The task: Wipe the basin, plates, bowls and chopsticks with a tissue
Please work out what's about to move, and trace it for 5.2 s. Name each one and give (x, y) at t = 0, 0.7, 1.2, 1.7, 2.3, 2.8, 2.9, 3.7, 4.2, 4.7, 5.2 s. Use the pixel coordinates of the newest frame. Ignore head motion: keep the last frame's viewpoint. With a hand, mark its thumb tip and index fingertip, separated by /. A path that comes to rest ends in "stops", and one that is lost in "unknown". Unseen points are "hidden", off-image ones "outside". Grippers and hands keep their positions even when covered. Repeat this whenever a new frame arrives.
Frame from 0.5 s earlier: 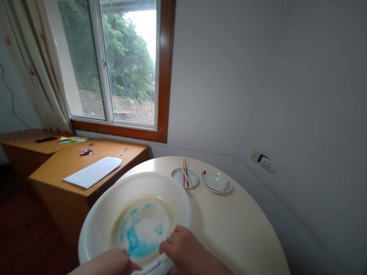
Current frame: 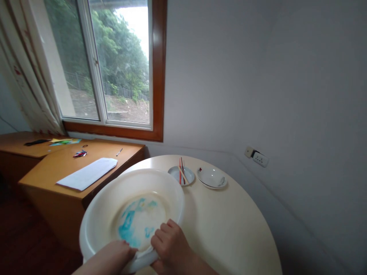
translucent white plastic basin: (135, 217) (138, 212) (134, 211) (139, 204) (137, 203) (142, 201) stops
white tissue: (144, 257) (154, 245) (150, 241) (146, 237) (148, 231) (140, 231) (142, 232) (145, 232) (137, 243) hidden hidden
right hand: (152, 254)/(157, 247) (158, 242)/(162, 236) (154, 238)/(160, 232) (147, 237)/(154, 232) (154, 227)/(159, 225) (169, 216)/(171, 216) (168, 216)/(171, 216) (177, 218)/(167, 217) (138, 220)/(129, 218) (125, 230)/(125, 209) (125, 235)/(128, 211)

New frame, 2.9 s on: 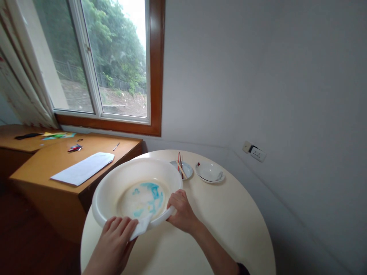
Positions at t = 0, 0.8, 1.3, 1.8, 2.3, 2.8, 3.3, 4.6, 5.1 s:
white tissue: (140, 226) (144, 226) (136, 237) hidden hidden hidden hidden (129, 238) (125, 236)
left hand: (135, 233)/(138, 225) (136, 234)/(141, 222) (132, 236)/(141, 226) (128, 243)/(137, 234) (131, 243)/(139, 231) (130, 242)/(138, 231) (131, 241)/(139, 231) (125, 236)/(135, 230) (122, 234)/(135, 224)
right hand: (166, 210)/(170, 210) (176, 212)/(166, 211) (136, 215)/(127, 214) (123, 225)/(123, 204) (123, 230)/(126, 206) (126, 227)/(129, 207) (127, 228)/(129, 208) (128, 226)/(129, 210) (126, 228)/(129, 212)

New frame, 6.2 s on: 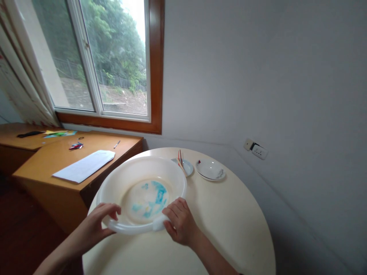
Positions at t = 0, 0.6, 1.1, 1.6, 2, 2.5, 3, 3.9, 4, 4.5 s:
translucent white plastic basin: (142, 194) (140, 199) (138, 194) (141, 192) (142, 192) (137, 200) (140, 192) (134, 217) (134, 217) (140, 211)
white tissue: (159, 223) (169, 217) (157, 218) (151, 220) (155, 219) (170, 207) (151, 220) (184, 188) (185, 184) (179, 188)
left hand: (119, 223)/(118, 216) (118, 239)/(123, 224) (155, 232)/(153, 223) (150, 226)/(146, 219) (146, 235)/(132, 224) (115, 231)/(106, 232) (143, 222)/(141, 225) (112, 222)/(102, 231) (112, 219)/(103, 231) (125, 204)/(116, 216)
right hand: (165, 221)/(163, 215) (174, 212)/(170, 212) (164, 213)/(160, 215) (157, 218)/(155, 219) (161, 216)/(160, 216) (176, 202)/(172, 205) (158, 217)/(156, 215) (188, 188)/(179, 184) (188, 183)/(182, 177) (182, 191)/(177, 181)

